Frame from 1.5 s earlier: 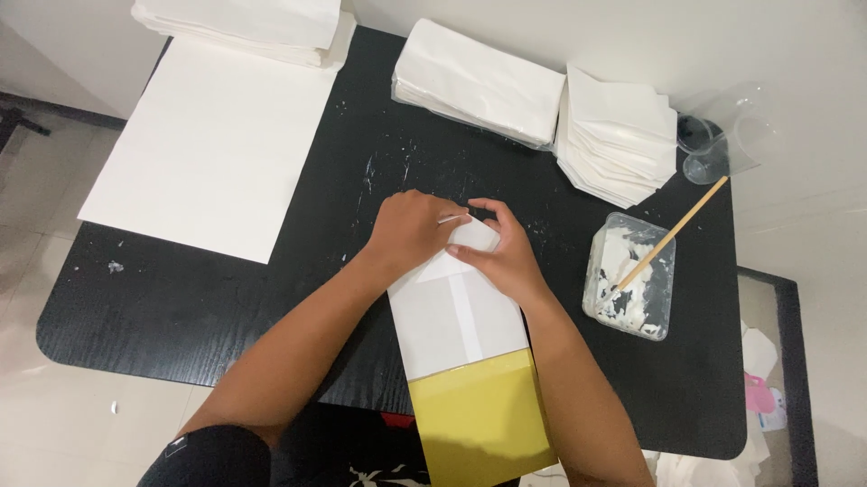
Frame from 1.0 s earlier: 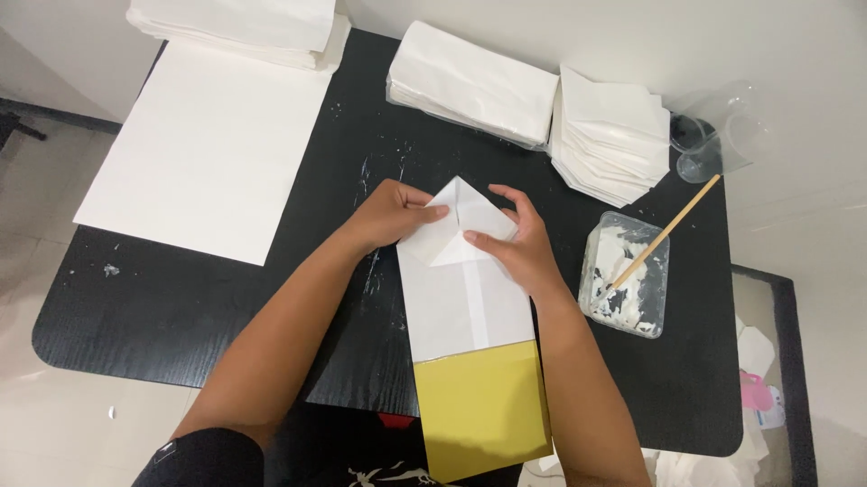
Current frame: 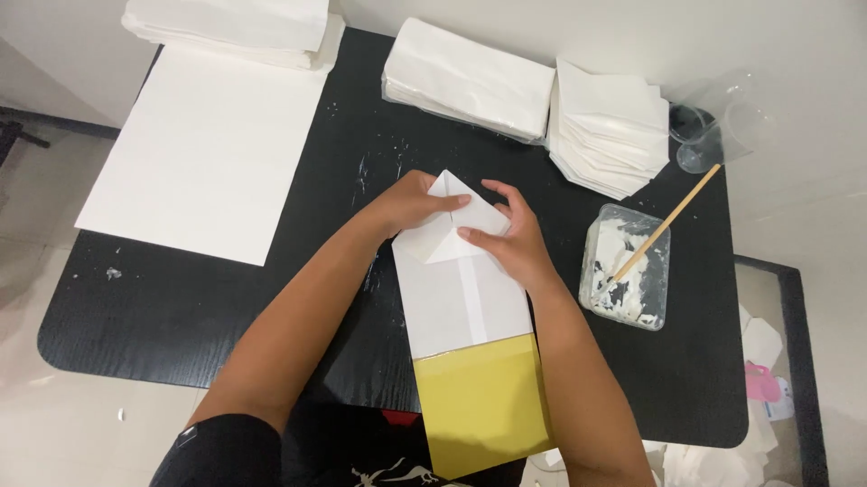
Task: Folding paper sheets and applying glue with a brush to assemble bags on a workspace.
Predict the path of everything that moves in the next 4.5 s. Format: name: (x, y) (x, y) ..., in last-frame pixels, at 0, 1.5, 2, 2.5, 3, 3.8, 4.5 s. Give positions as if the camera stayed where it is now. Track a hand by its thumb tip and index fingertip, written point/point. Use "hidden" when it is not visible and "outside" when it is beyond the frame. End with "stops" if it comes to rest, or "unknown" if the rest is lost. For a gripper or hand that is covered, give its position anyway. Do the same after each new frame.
left hand: (473, 201)/(463, 205) (477, 183)/(483, 176) (472, 205)/(487, 192) (473, 200)/(461, 160) (477, 214)/(471, 176) (477, 214)/(466, 203) (451, 181)/(460, 195)
right hand: (464, 232)/(489, 180) (472, 227)/(497, 177) (477, 224)/(504, 175) (485, 217)/(514, 169) (494, 200)/(508, 175) (484, 207)/(512, 173) (481, 209)/(510, 170)

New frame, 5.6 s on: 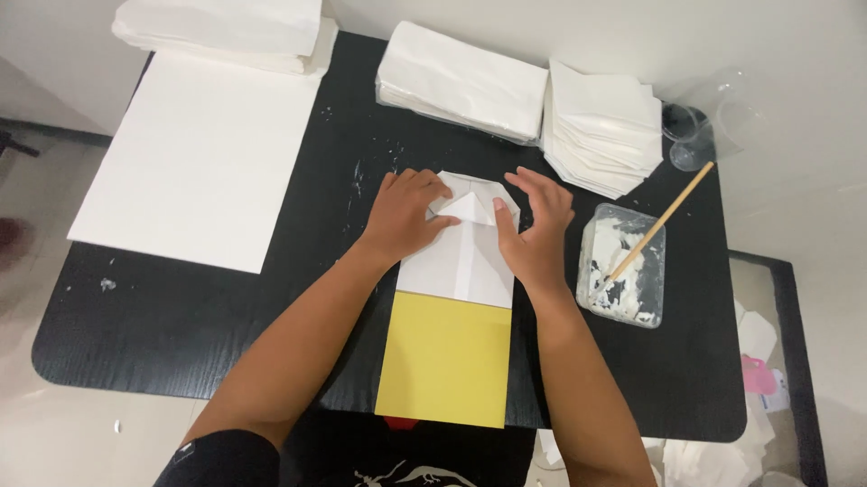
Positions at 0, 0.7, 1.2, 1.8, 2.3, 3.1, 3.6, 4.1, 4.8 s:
wooden-handled glue brush: (652, 230) (663, 223) (765, 222) (777, 233) (750, 221) (766, 228) (766, 231) (764, 245) (735, 235)
left hand: (454, 220)/(448, 200) (466, 219)/(458, 196) (469, 218)/(459, 197) (468, 216)/(458, 196) (465, 216)/(458, 196) (465, 216)/(455, 195) (464, 216)/(456, 195) (462, 217)/(455, 194) (469, 227)/(480, 222)
right hand: (498, 200)/(504, 177) (656, 223)/(667, 221) (734, 229)/(744, 213) (745, 233)/(748, 223) (720, 224)/(725, 218) (734, 232)/(740, 223) (743, 234)/(754, 224) (754, 242)/(766, 235) (726, 218)/(738, 219)

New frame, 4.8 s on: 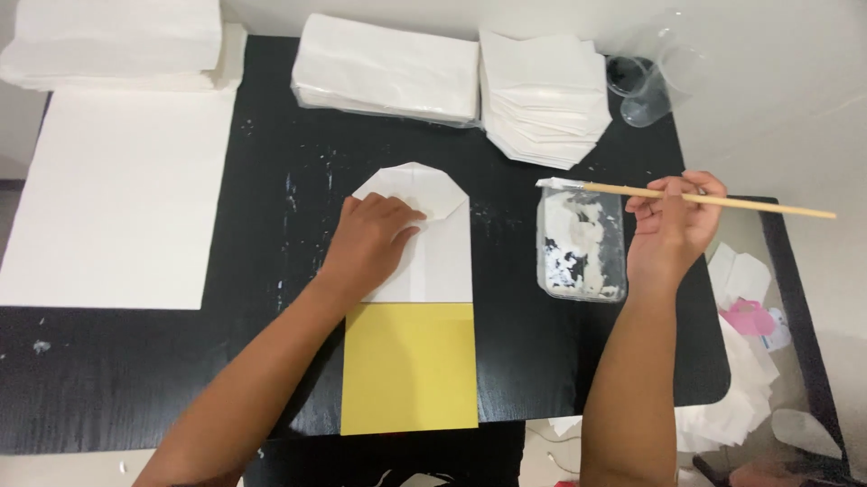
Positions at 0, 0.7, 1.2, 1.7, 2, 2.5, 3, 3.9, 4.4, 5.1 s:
wooden-handled glue brush: (684, 196) (506, 200) (499, 196) (494, 200) (494, 197) (505, 202) (521, 203) (518, 196) (524, 191) (526, 188)
left hand: (410, 227)/(421, 220) (428, 273)/(426, 236) (433, 281)/(430, 242) (432, 283)/(429, 248) (433, 285)/(430, 250) (434, 288)/(432, 253) (433, 286)/(436, 252) (433, 289)/(436, 256) (432, 287)/(437, 255) (431, 294)/(435, 259)
right hand: (673, 180)/(685, 179) (469, 196)/(490, 183) (464, 195)/(490, 180) (458, 199)/(477, 182) (457, 196)/(476, 179) (466, 203)/(482, 184) (484, 201)/(500, 182) (475, 198)/(495, 180) (488, 187)/(505, 175) (489, 188)/(507, 173)

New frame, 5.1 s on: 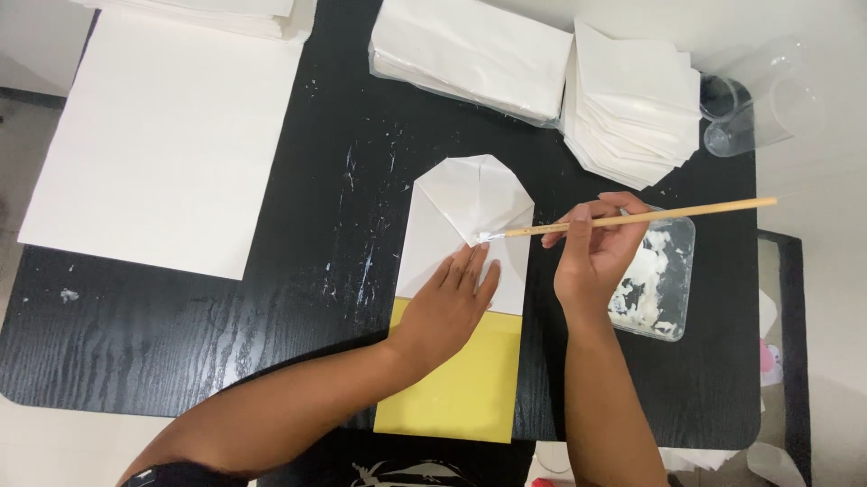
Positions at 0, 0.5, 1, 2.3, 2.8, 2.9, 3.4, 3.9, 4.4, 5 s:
wooden-handled glue brush: (626, 219) (635, 218) (626, 217) (647, 222) (650, 223) (641, 222) (635, 234) (668, 227) (727, 214) (713, 216)
left hand: (485, 305)/(493, 268) (485, 306)/(494, 268) (486, 306)/(495, 270) (488, 302)/(494, 268) (490, 302)/(495, 267) (489, 302)/(496, 267) (490, 302)/(496, 267) (490, 304)/(495, 268) (495, 306)/(508, 269) (498, 290)/(490, 243)
right hand: (583, 211)/(606, 199) (609, 208)/(631, 198) (592, 210)/(616, 197) (610, 220)/(638, 199) (613, 220)/(639, 200) (601, 221)/(624, 199) (585, 228)/(611, 211) (640, 222)/(663, 195) (712, 221)/(775, 210) (700, 215)/(724, 199)

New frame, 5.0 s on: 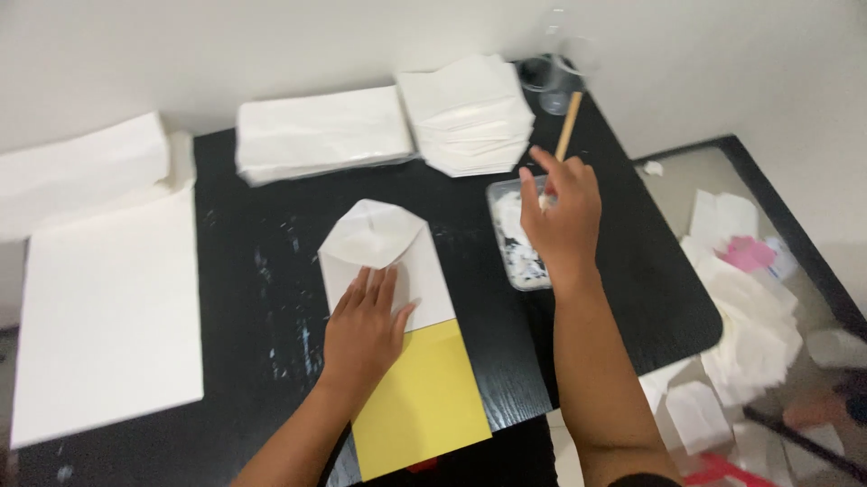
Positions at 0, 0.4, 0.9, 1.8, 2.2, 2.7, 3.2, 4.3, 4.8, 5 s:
left hand: (414, 306)/(395, 271) (398, 292)/(378, 268) (395, 297)/(378, 262) (362, 287)/(343, 270) (364, 275)/(345, 267) (349, 271)/(338, 275) (353, 268)/(342, 271) (379, 273)/(367, 245) (352, 269)/(345, 271) (346, 272)/(341, 273)
right hand: (523, 173)/(531, 153) (397, 263)/(385, 218) (397, 249)/(382, 221) (406, 266)/(376, 246) (410, 261)/(380, 245) (415, 263)/(388, 254) (405, 258)/(392, 252) (399, 265)/(373, 239) (411, 271)/(385, 253) (426, 264)/(401, 247)

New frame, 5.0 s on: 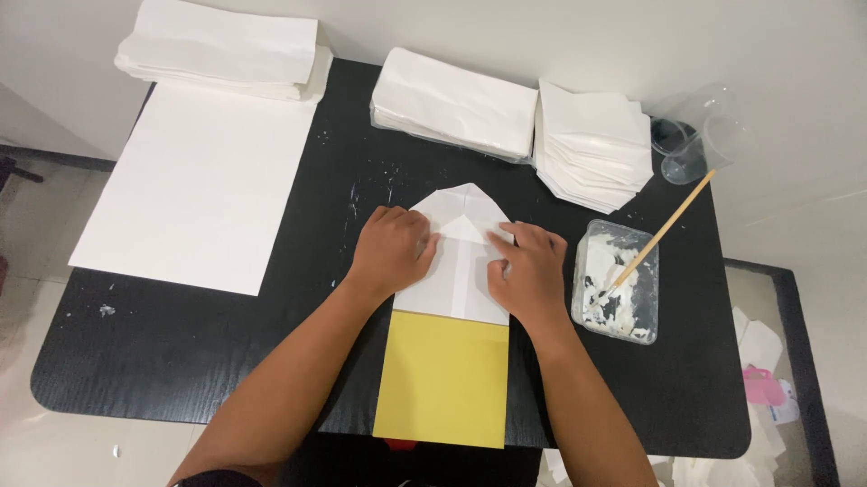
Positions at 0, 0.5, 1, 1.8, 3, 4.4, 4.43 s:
wooden-handled glue brush: (657, 235) (657, 235) (664, 229) (719, 229) (752, 242) (771, 265) (771, 264)
left hand: (434, 240)/(425, 239) (425, 239)/(428, 231) (434, 246)/(434, 225) (465, 261)/(446, 227) (462, 259)/(448, 230) (459, 266)/(447, 197) (459, 268)/(447, 199)
right hand: (506, 265)/(488, 239) (497, 265)/(484, 229) (698, 209)/(705, 198) (711, 231)/(710, 224) (722, 246)/(713, 239) (762, 257)/(775, 243) (761, 257)/(772, 243)

